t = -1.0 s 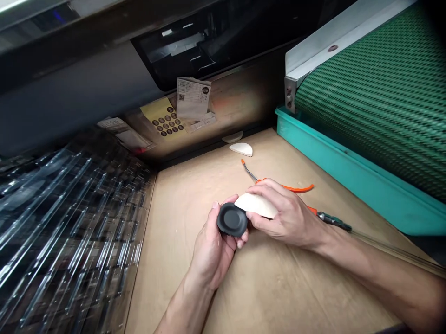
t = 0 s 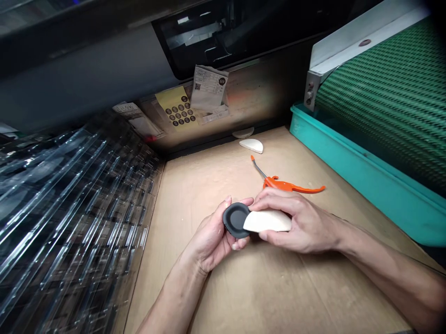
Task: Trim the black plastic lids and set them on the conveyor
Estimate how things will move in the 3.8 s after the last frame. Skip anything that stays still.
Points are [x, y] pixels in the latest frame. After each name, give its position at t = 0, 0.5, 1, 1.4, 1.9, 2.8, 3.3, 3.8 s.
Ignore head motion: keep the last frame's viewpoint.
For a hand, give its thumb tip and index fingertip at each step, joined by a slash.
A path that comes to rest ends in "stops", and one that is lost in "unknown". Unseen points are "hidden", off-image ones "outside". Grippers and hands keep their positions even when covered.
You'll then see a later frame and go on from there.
black plastic lid: [238, 220] [239, 221] [238, 219] [232, 210] [238, 217] [232, 209] [247, 223] [240, 230]
cream half-moon scraper: [267, 221] [267, 214] [267, 202] [268, 195] [265, 208] [256, 221] [260, 209] [255, 223]
left hand: [231, 197]/[253, 203] [233, 199]/[253, 203] [231, 199]/[250, 211] [225, 198]/[247, 200] [231, 200]/[249, 213] [217, 196]/[235, 199] [229, 196]/[256, 213] [222, 193]/[255, 212]
right hand: [264, 225]/[250, 208] [264, 224]/[249, 207] [260, 212]/[252, 193] [261, 203]/[256, 184] [258, 217]/[252, 200] [250, 230]/[245, 210] [253, 217]/[251, 195] [249, 234]/[244, 206]

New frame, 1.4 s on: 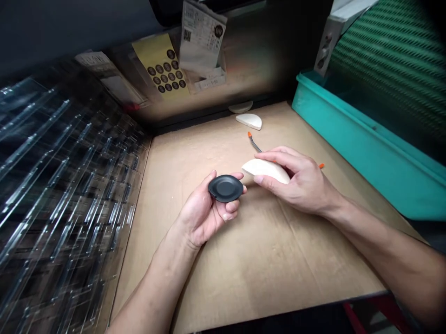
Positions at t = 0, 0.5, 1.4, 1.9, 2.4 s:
black plastic lid: [226, 187] [232, 194] [226, 185] [241, 200] [234, 207]
cream half-moon scraper: [266, 171] [262, 184] [252, 197] [257, 184] [251, 198]
left hand: [218, 174]/[242, 177] [224, 177]/[244, 190] [209, 171]/[229, 175] [222, 171]/[251, 190] [215, 169]/[250, 189]
right hand: [258, 178]/[254, 159] [254, 194]/[248, 176] [244, 206]/[240, 186] [248, 193]/[248, 170] [243, 210]/[239, 182]

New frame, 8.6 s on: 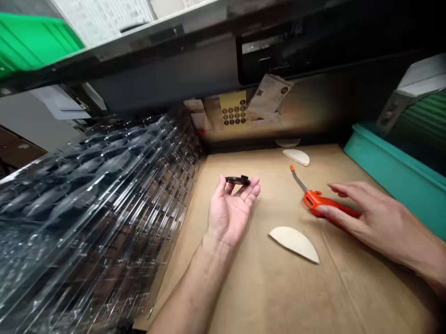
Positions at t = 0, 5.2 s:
cream half-moon scraper: [294, 243] [297, 221]
left hand: [225, 176]/[236, 180] [267, 183]/[271, 182]
right hand: [324, 208]/[327, 189] [296, 237]/[294, 217]

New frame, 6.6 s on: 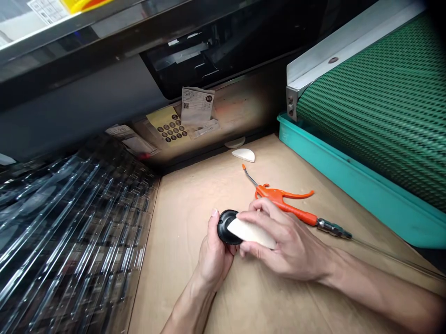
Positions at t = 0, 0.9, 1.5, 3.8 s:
black plastic lid: [230, 227] [232, 219] [233, 218] [206, 220]
cream half-moon scraper: [252, 233] [262, 216] [259, 220] hidden
left hand: [217, 210]/[239, 228] [242, 229]/[221, 199] [220, 214]/[234, 209] [224, 231]/[189, 208]
right hand: [248, 237]/[240, 214] [257, 220]/[248, 204] [256, 224]/[246, 205] unknown

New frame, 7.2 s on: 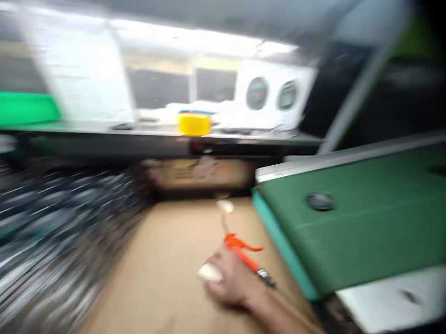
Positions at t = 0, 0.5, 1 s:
black plastic lid: [321, 201] [328, 195] [260, 216]

